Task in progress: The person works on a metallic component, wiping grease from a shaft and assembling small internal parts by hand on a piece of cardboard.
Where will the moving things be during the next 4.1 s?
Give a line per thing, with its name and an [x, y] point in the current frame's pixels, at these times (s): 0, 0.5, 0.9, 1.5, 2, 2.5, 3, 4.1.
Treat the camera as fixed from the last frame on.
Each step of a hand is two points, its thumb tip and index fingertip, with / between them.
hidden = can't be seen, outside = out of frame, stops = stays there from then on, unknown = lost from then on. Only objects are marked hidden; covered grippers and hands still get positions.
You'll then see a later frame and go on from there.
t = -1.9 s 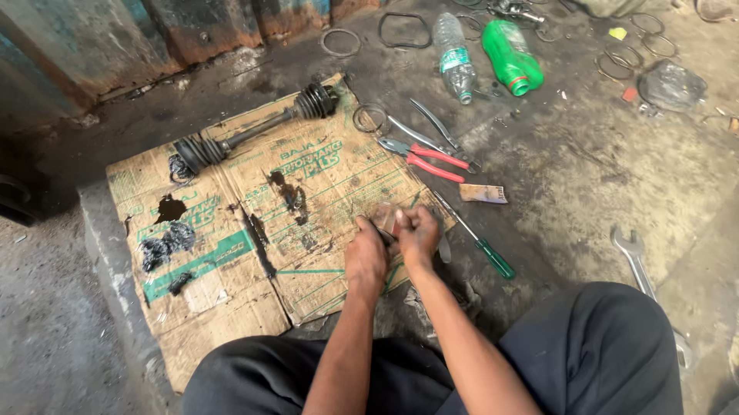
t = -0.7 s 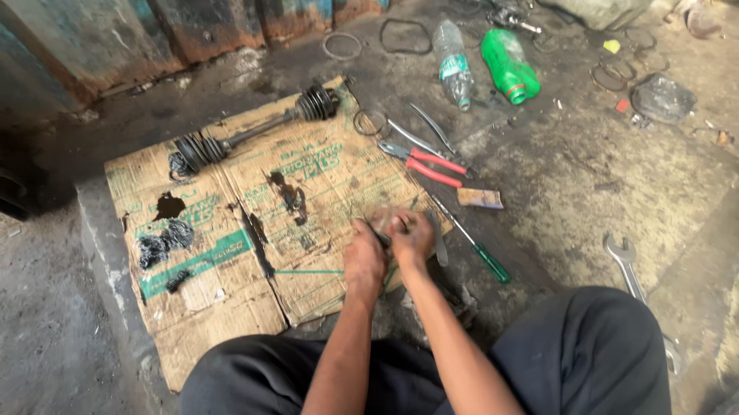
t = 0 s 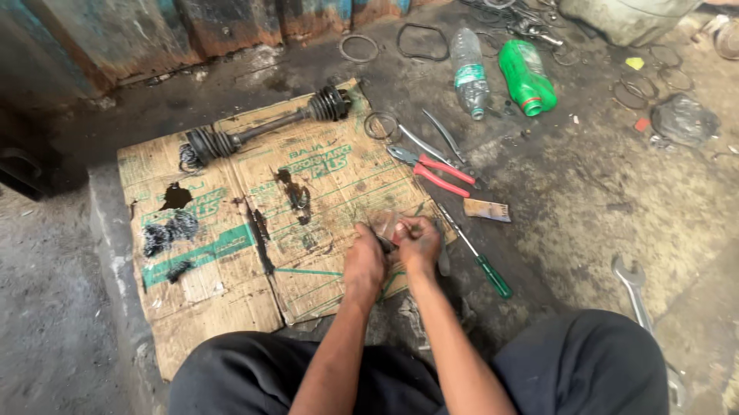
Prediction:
small piece of red sandpaper: [398, 235] [398, 233] [397, 232] [397, 233] [398, 223] [397, 229] hidden [398, 220]
left hand: [388, 249]/[362, 233] [397, 251]/[364, 236] [402, 250]/[364, 235] [398, 248]/[365, 234] [368, 223]/[386, 249] [395, 246]/[366, 234] [390, 238]/[373, 239] [401, 252]/[365, 235]
right hand: [397, 222]/[401, 221] [413, 218]/[415, 210] [396, 221]/[402, 219] [394, 222]/[402, 221] [401, 212]/[409, 215] [397, 216]/[404, 217] [400, 213]/[405, 215] [401, 211]/[405, 212]

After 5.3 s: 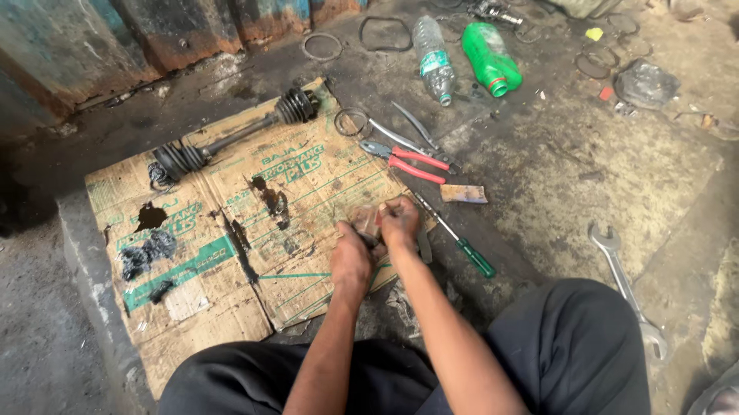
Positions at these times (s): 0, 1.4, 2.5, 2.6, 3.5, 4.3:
small piece of red sandpaper: [379, 218] [376, 232] [387, 232] [389, 230] [410, 204] [379, 231]
left hand: [379, 249]/[347, 237] [381, 246]/[349, 233] [366, 241]/[353, 233] [362, 242]/[350, 234] [383, 250]/[345, 234] [383, 247]/[347, 236]
right hand: [380, 208]/[384, 211] [375, 223]/[385, 219] [387, 224]/[392, 226] [390, 207]/[395, 214] [410, 196]/[416, 195] [377, 230]/[377, 224]

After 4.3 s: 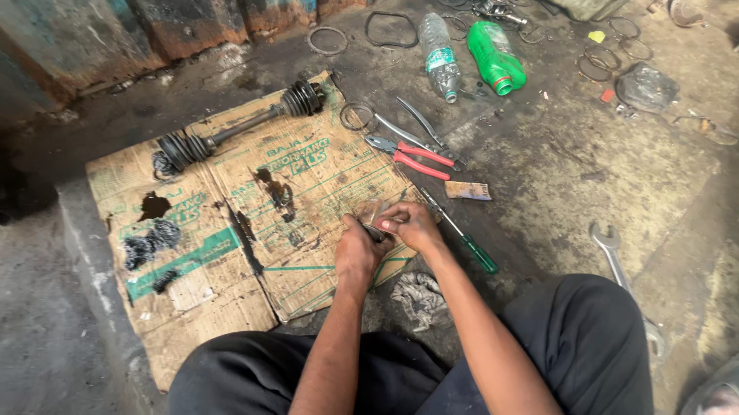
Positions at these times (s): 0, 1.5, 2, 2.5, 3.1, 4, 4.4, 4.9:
left hand: [390, 239]/[353, 228] [385, 247]/[353, 218] stops

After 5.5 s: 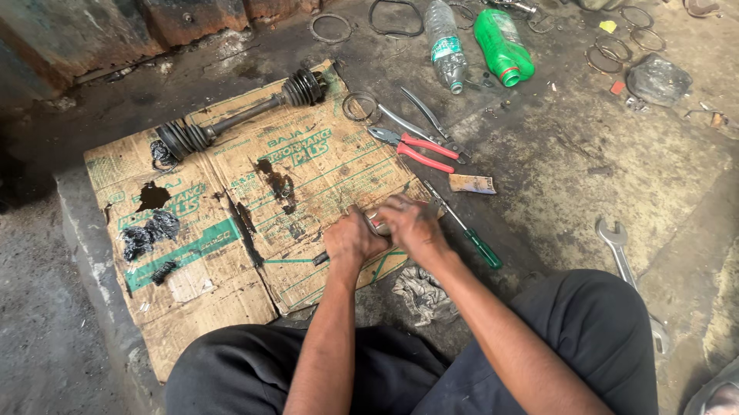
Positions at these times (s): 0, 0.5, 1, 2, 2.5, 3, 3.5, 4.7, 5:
left hand: [381, 245]/[351, 218] [384, 242]/[354, 219] [389, 238]/[345, 214] [394, 241]/[349, 215] [387, 246]/[351, 217] [389, 246]/[353, 218] [385, 229]/[356, 224] [387, 246]/[349, 214] [389, 238]/[352, 217]
right hand: [395, 220]/[382, 215] [391, 216]/[383, 218] [390, 210]/[393, 205] [397, 231]/[381, 219] [400, 210]/[386, 208] [397, 235]/[377, 223] [400, 234]/[382, 230] [404, 226]/[388, 219] [396, 228]/[384, 223]

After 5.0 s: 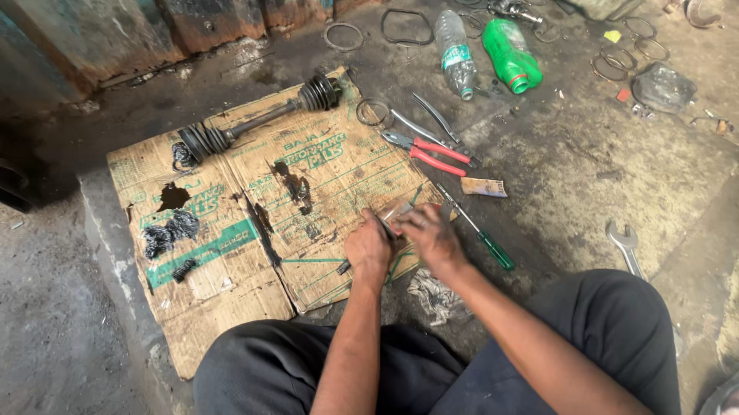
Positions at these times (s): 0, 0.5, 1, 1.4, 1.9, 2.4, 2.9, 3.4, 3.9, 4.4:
left hand: [403, 241]/[367, 220] [404, 244]/[365, 216] [405, 242]/[363, 215] [402, 247]/[366, 215] [397, 252]/[370, 221] [379, 233]/[383, 214] [372, 226]/[350, 221] [405, 240]/[373, 229] [411, 254]/[387, 214] [374, 212]/[361, 207]
right hand: [411, 230]/[400, 225] [420, 228]/[399, 223] [405, 210]/[405, 199] [402, 222]/[398, 209] [406, 221]/[398, 206] [400, 220]/[395, 212] [401, 221]/[401, 209] [397, 224]/[400, 221] [401, 220]/[408, 217] [396, 226]/[401, 221]

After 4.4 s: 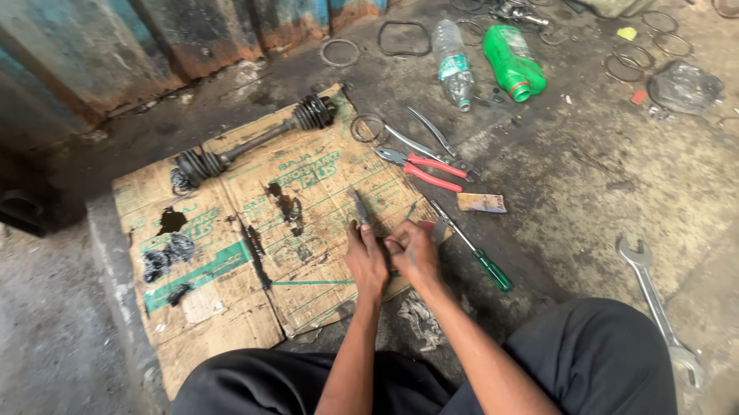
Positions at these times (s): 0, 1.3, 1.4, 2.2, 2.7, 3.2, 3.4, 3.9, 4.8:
left hand: [366, 230]/[354, 225] [361, 234]/[373, 225] [361, 235]/[375, 225] [365, 235]/[376, 225] [369, 232]/[377, 221] [366, 234]/[378, 225] [367, 234]/[379, 227] [365, 230]/[378, 223] [369, 233]/[372, 228]
right hand: [390, 243]/[395, 239] [386, 254]/[390, 253] [384, 248]/[389, 246] [385, 244]/[390, 244] [386, 239]/[394, 241] [385, 243]/[391, 243] [384, 239]/[391, 241] [385, 243]/[391, 243] [389, 247]/[395, 247]

